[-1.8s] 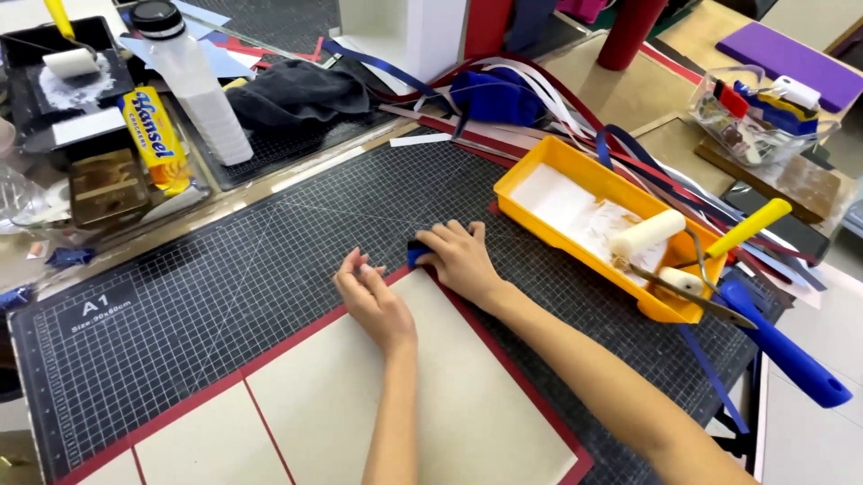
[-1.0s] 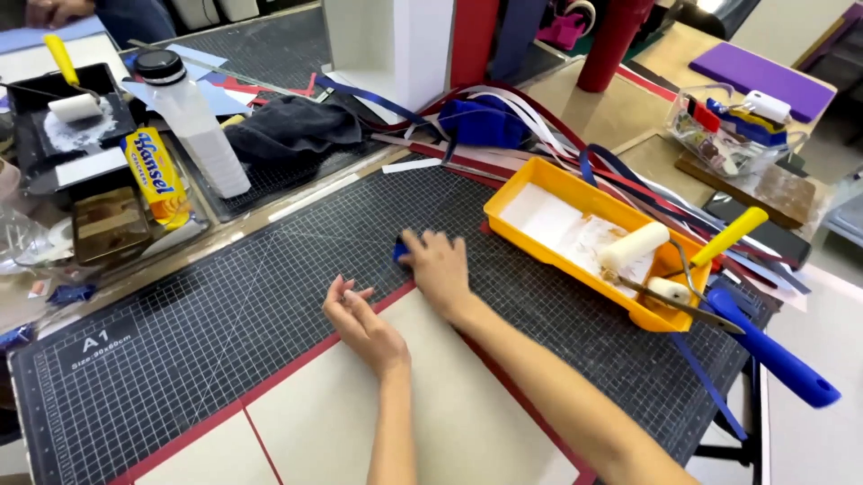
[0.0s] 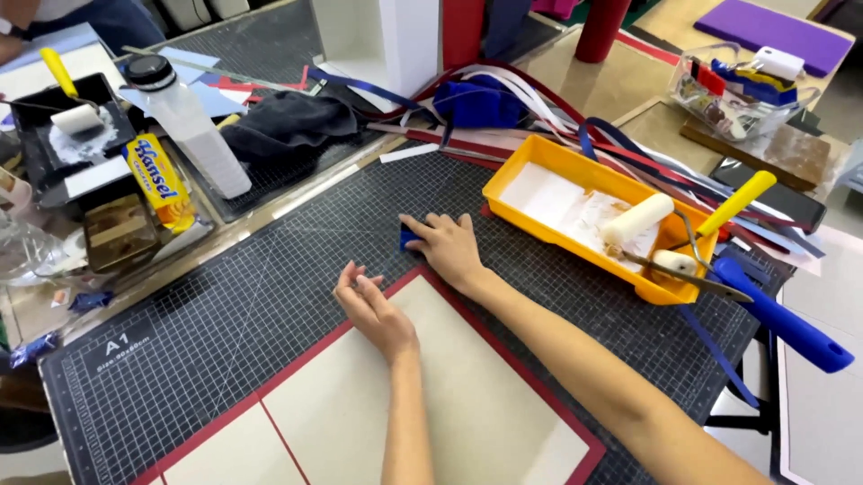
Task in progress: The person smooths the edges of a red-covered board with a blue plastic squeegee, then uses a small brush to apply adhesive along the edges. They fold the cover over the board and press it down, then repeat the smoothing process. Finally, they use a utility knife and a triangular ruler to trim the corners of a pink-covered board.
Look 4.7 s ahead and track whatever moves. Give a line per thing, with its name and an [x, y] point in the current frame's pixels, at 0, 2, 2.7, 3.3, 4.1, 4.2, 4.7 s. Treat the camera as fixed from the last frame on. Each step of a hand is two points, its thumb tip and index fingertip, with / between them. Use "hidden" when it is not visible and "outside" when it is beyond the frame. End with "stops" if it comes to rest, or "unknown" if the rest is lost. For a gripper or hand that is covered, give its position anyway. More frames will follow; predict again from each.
blue plastic squeegee: [410, 236] [396, 268] [362, 303] outside outside [604, 464] [620, 483]
red-edged cover board: [317, 434] hidden outside outside outside outside outside
right hand: [407, 244]/[401, 217] [390, 275]/[391, 246] [359, 311]/[365, 300] outside outside [599, 479]/[583, 448] outside/[617, 434]

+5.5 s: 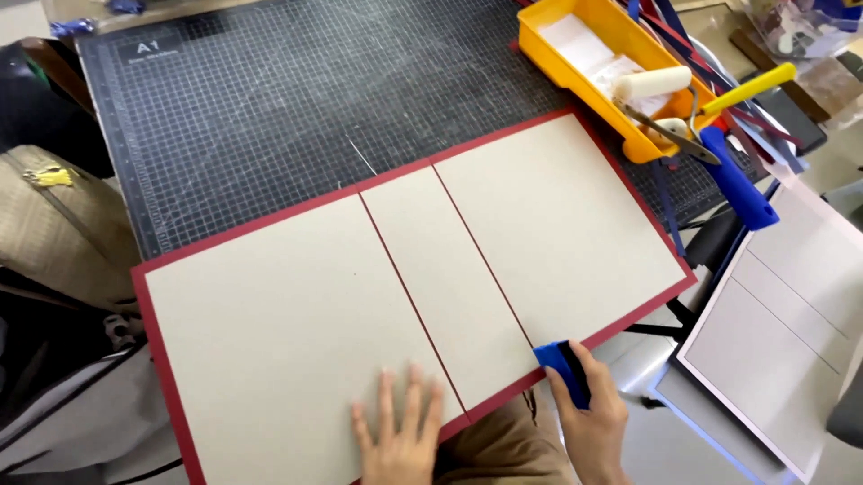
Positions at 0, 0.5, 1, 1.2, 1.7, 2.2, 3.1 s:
blue plastic squeegee: [564, 369] [535, 408] [508, 425] [542, 395] [573, 361] [720, 260] [455, 424]
red-edged cover board: [442, 283] [438, 280] [439, 271] [435, 270] [422, 273] [419, 266] [472, 234]
left hand: [422, 413]/[435, 376] [451, 393]/[468, 354] [460, 388]/[473, 350] [460, 384]/[473, 347] [460, 386]/[466, 348] [462, 381]/[466, 342] outside
right hand: [552, 375]/[573, 344] [523, 406]/[544, 381] [493, 426]/[510, 394] [520, 404]/[543, 373] [579, 357]/[601, 336] [707, 261]/[738, 244] [449, 435]/[462, 400]

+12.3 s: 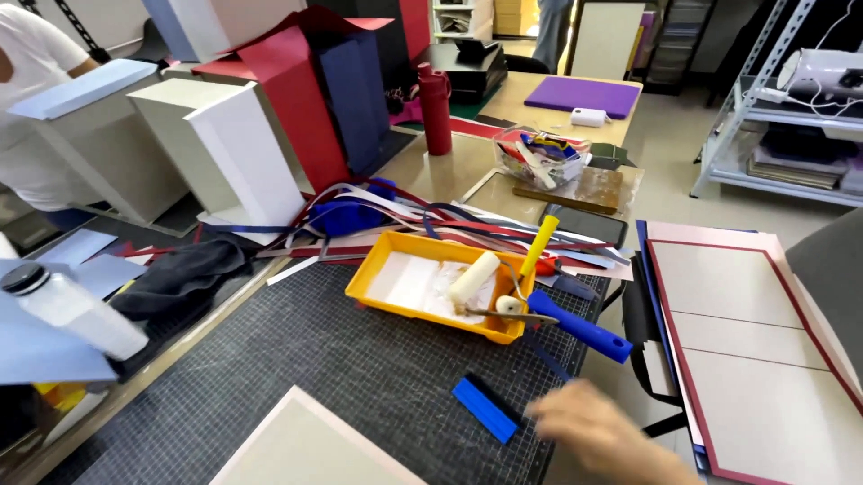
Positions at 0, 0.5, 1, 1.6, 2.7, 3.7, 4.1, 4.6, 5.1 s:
pink-edged cover board: [310, 451] [310, 451] [310, 451] [310, 451] [310, 451] outside outside stops
yellow glue tray with rollers and scissors: [438, 287] [438, 287] [421, 301] [413, 324] [456, 238] [445, 249] stops
red utility knife: [547, 267] hidden hidden [467, 283] [701, 295] [348, 394] [321, 381] [335, 408] [322, 415]
pink triangular ruler: hidden hidden hidden hidden [671, 316] [346, 437] [315, 439] stops
right hand: [558, 424]/[538, 430] [525, 273]/[522, 264] [517, 314]/[515, 302] [486, 299]/[457, 291] [668, 308]/[667, 321] [354, 430]/[357, 421] [319, 403]/[335, 399] [345, 418]/[320, 394] [341, 414]/[307, 419]

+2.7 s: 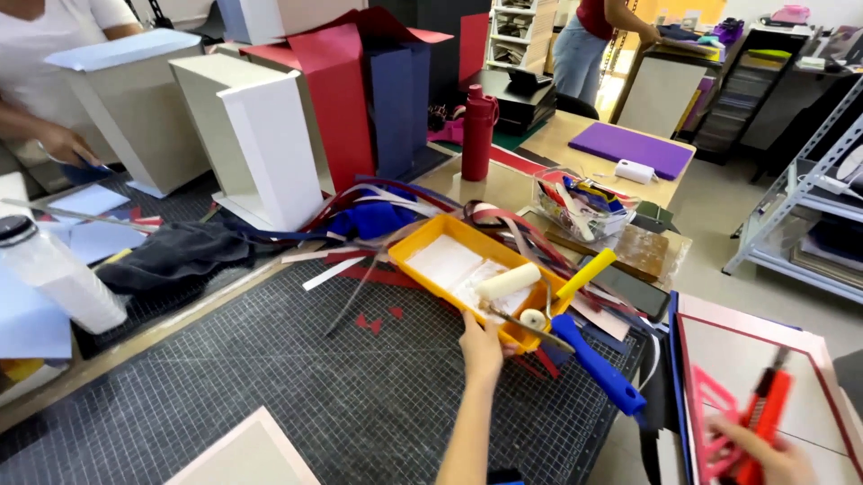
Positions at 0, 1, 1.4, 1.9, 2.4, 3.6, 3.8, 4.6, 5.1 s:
pink-edged cover board: [249, 458] outside outside outside outside outside outside outside outside
red utility knife: [765, 415] [323, 442] [296, 416] [303, 459] [287, 464] [418, 355] [405, 369] outside outside
pink triangular ruler: [715, 424] outside [274, 484] outside outside [416, 391] [405, 396] outside outside
left hand: [487, 321]/[472, 306] outside/[218, 484] outside/[288, 477] outside/[293, 477] outside/[291, 484] outside unknown
right hand: [714, 415]/[708, 430] outside/[326, 475] [289, 440]/[308, 440] [314, 473]/[291, 435] [310, 465]/[270, 462] [411, 399]/[437, 370] [400, 415]/[424, 387] outside outside

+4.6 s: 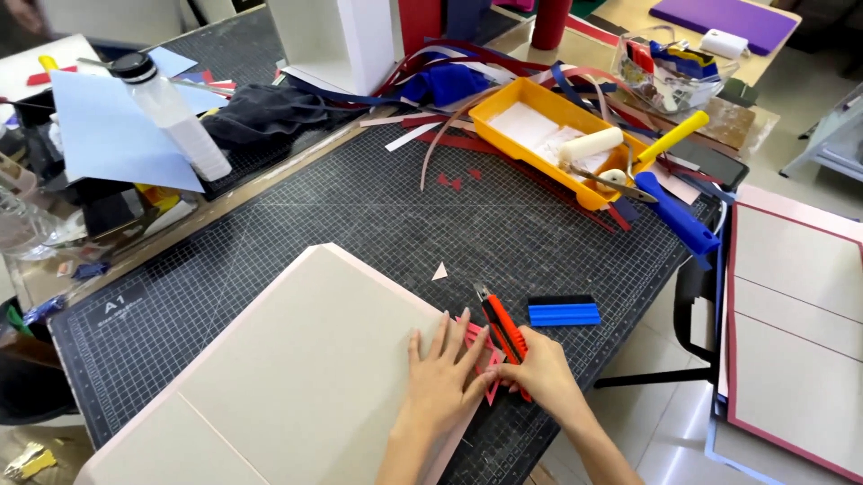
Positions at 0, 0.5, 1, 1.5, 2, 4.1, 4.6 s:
pink-edged cover board: [263, 397] [263, 397] [263, 397] [263, 397] [284, 382] hidden [232, 479]
red utility knife: [503, 327] [530, 372] [508, 368] [548, 387] [497, 347] [582, 324] [452, 289]
pink triangular ruler: [483, 357] [482, 360] [480, 362] [482, 365] [477, 359] [536, 352] [435, 330]
left hand: [495, 374]/[485, 328] [488, 373]/[487, 328] [483, 371]/[482, 331] [483, 372]/[482, 330] [290, 327]/[249, 312] unknown
right hand: [491, 368]/[502, 354] [532, 392]/[525, 348] [519, 397]/[503, 357] [547, 407]/[526, 368] [481, 379]/[503, 367] [541, 353]/[554, 353] [447, 328]/[454, 316]

